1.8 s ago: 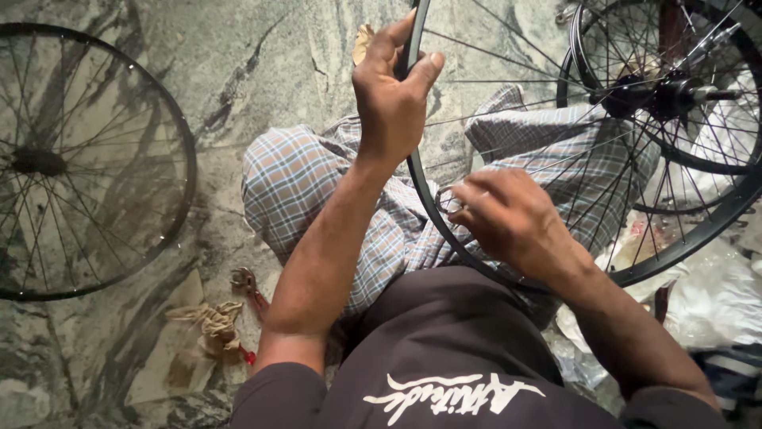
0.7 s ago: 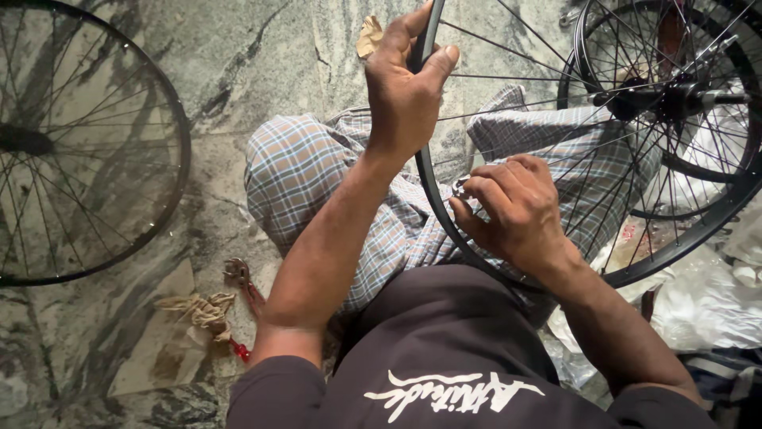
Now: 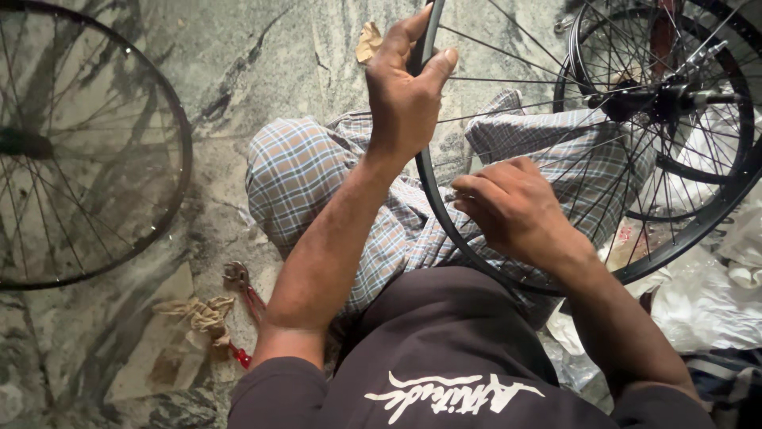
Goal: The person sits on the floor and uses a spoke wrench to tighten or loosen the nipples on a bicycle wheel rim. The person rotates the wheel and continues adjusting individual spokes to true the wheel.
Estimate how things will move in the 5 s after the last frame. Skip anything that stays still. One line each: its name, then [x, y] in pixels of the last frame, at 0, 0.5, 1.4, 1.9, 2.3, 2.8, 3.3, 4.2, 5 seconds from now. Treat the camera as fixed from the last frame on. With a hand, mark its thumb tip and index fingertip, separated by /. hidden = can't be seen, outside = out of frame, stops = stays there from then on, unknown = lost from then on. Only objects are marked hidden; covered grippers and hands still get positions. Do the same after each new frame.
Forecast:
black spoked bicycle wheel: [645, 102] [662, 105] [648, 104] [644, 106] [649, 103] stops
small round metal spoke wrench: [455, 195] [448, 187] [441, 190] [445, 192] [461, 191] [444, 194] [448, 188] [447, 195] [454, 188]
left hand: [451, 51]/[436, 8] [457, 54]/[438, 13] [441, 45]/outside [441, 46]/outside [441, 49]/outside [443, 47]/outside [442, 50]/outside [443, 45]/[426, 8] [447, 47]/[430, 10]
right hand: [460, 205]/[459, 187] [462, 191]/[462, 179] [451, 198]/[445, 183] [443, 217]/[449, 203] [453, 200]/[456, 181] [453, 206]/[435, 175] [470, 192]/[454, 163] [453, 216]/[455, 202] [450, 199]/[463, 187]

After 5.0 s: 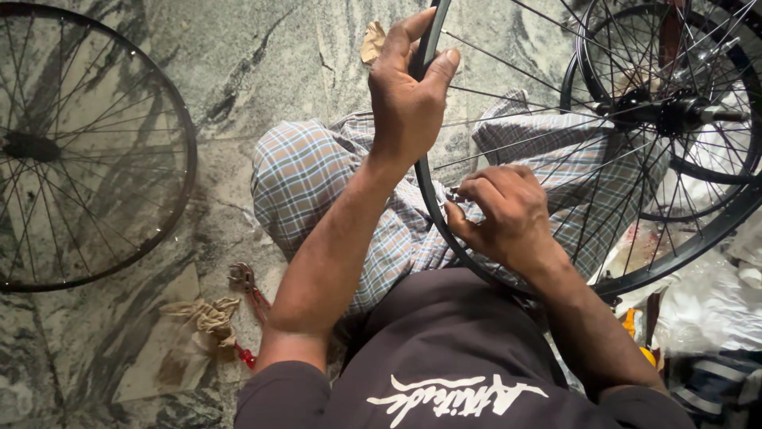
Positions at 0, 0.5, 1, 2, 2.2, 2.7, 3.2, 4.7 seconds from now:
black spoked bicycle wheel: [655, 114] [651, 118] [647, 113] [657, 91] [660, 87] [659, 97] [670, 95] [657, 89]
small round metal spoke wrench: [456, 194] [452, 200] [489, 174] [466, 187] [478, 191] [475, 193] [461, 190] [473, 180]
left hand: [451, 54]/[434, 16] [454, 53]/[437, 14] [450, 41]/outside [455, 51]/[431, 14] [450, 53]/[432, 14] [450, 58]/[432, 18] [452, 54]/[436, 10] [457, 52]/[438, 6]
right hand: [452, 205]/[466, 193] [459, 207]/[455, 189] [484, 189]/[495, 183] [467, 183]/[462, 164] [475, 219]/[468, 195] [474, 197]/[459, 170] [470, 196]/[454, 176] [466, 195]/[479, 183]

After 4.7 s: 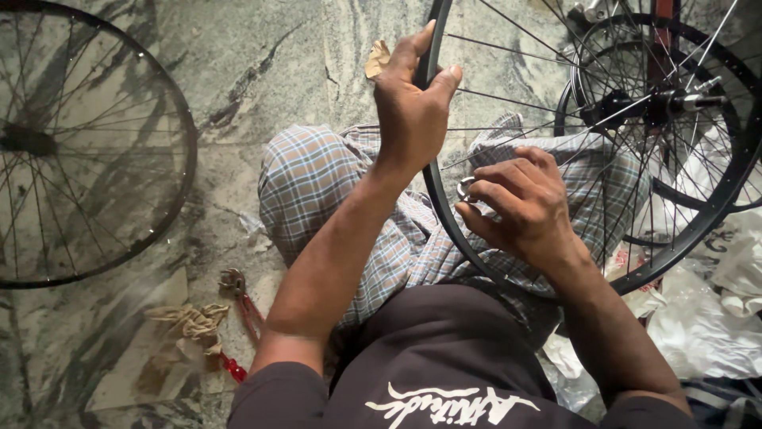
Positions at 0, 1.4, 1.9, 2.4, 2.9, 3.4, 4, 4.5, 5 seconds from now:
black spoked bicycle wheel: [639, 108] [647, 119] [652, 127] [658, 130] [650, 132] [638, 126] [642, 121] stops
small round metal spoke wrench: [467, 189] [469, 204] [470, 212] [479, 181] [452, 185] [457, 203] [440, 207] [442, 204] [453, 209]
left hand: [453, 69]/[437, 26] [458, 72]/[440, 28] [459, 75]/[443, 32] [457, 78]/[443, 36] [453, 77]/[432, 30] [438, 61]/[425, 11] [442, 57]/[426, 5] [442, 57]/[425, 5] [441, 66]/[427, 12]
right hand: [460, 205]/[472, 193] [458, 219]/[463, 188] [458, 224]/[459, 195] [479, 200]/[485, 192] [457, 208]/[449, 192] [446, 208]/[450, 192] [458, 223]/[437, 190] [454, 219]/[441, 196] [450, 220]/[455, 204]

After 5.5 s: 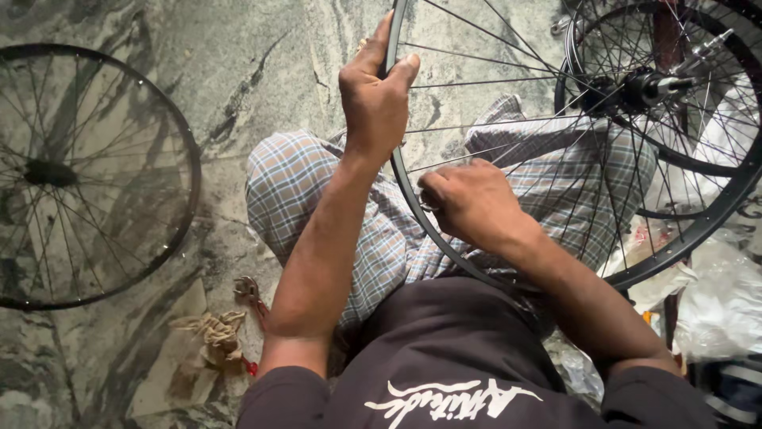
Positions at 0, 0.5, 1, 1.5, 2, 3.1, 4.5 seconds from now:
small round metal spoke wrench: [429, 199] [446, 185] [435, 191] [434, 192] [437, 203] [428, 196] [435, 195]
right hand: [447, 198]/[437, 187] [444, 199]/[458, 186] [431, 201]/[443, 188] [438, 198]/[444, 188] [443, 224]/[433, 209] [453, 209]/[436, 189] [454, 193]/[446, 183]

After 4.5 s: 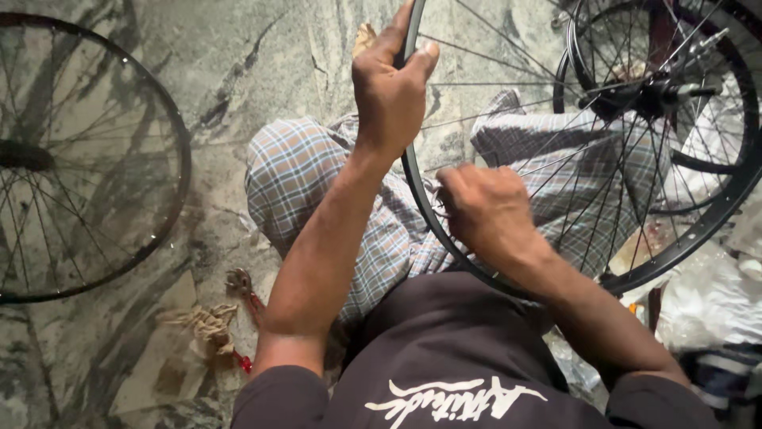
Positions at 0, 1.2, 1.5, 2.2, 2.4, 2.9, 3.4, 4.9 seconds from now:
small round metal spoke wrench: [443, 194] [477, 187] [463, 197] [459, 201] [453, 207] [440, 190] [451, 202] [448, 203]
left hand: [433, 46]/outside [428, 55]/[408, 10] [430, 52]/[414, 5] [432, 52]/[417, 4] [431, 52]/[419, 7] [432, 54]/[413, 2] stops
right hand: [463, 192]/[455, 182] [471, 209]/[481, 191] [457, 215]/[472, 198] [465, 208]/[464, 199] [460, 216]/[453, 196] [450, 231]/[435, 197] [454, 237]/[443, 201] [444, 212]/[451, 197]

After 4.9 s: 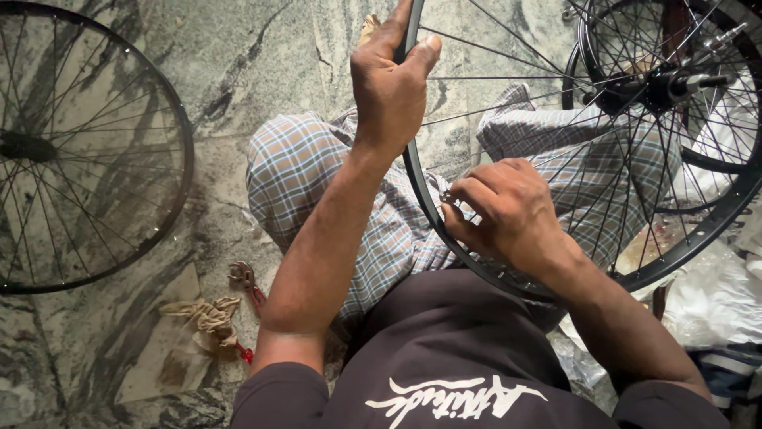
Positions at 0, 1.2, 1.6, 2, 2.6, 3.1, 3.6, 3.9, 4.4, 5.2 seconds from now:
black spoked bicycle wheel: [642, 92] [639, 93] [648, 97] [646, 98] [639, 96] [633, 97] [647, 94] [633, 101] [641, 112] [630, 105]
small round metal spoke wrench: [452, 199] [510, 177] [510, 180] [507, 183] [442, 190] [447, 200] [452, 195] [453, 217] [464, 198] [448, 198]
left hand: [435, 40]/outside [432, 46]/[431, 30] [430, 45]/[430, 33] [432, 44]/[429, 31] [432, 41]/outside [430, 44]/[415, 0] [434, 49]/[418, 1] [436, 48]/outside [432, 40]/outside [421, 46]/[412, 12]
right hand: [448, 208]/[455, 193] [512, 188]/[517, 168] [515, 190]/[517, 172] [516, 191]/[513, 173] [459, 210]/[446, 184] [453, 211]/[442, 191] [457, 204]/[450, 182] [462, 244]/[445, 212] [470, 214]/[463, 194] [436, 204]/[441, 178]

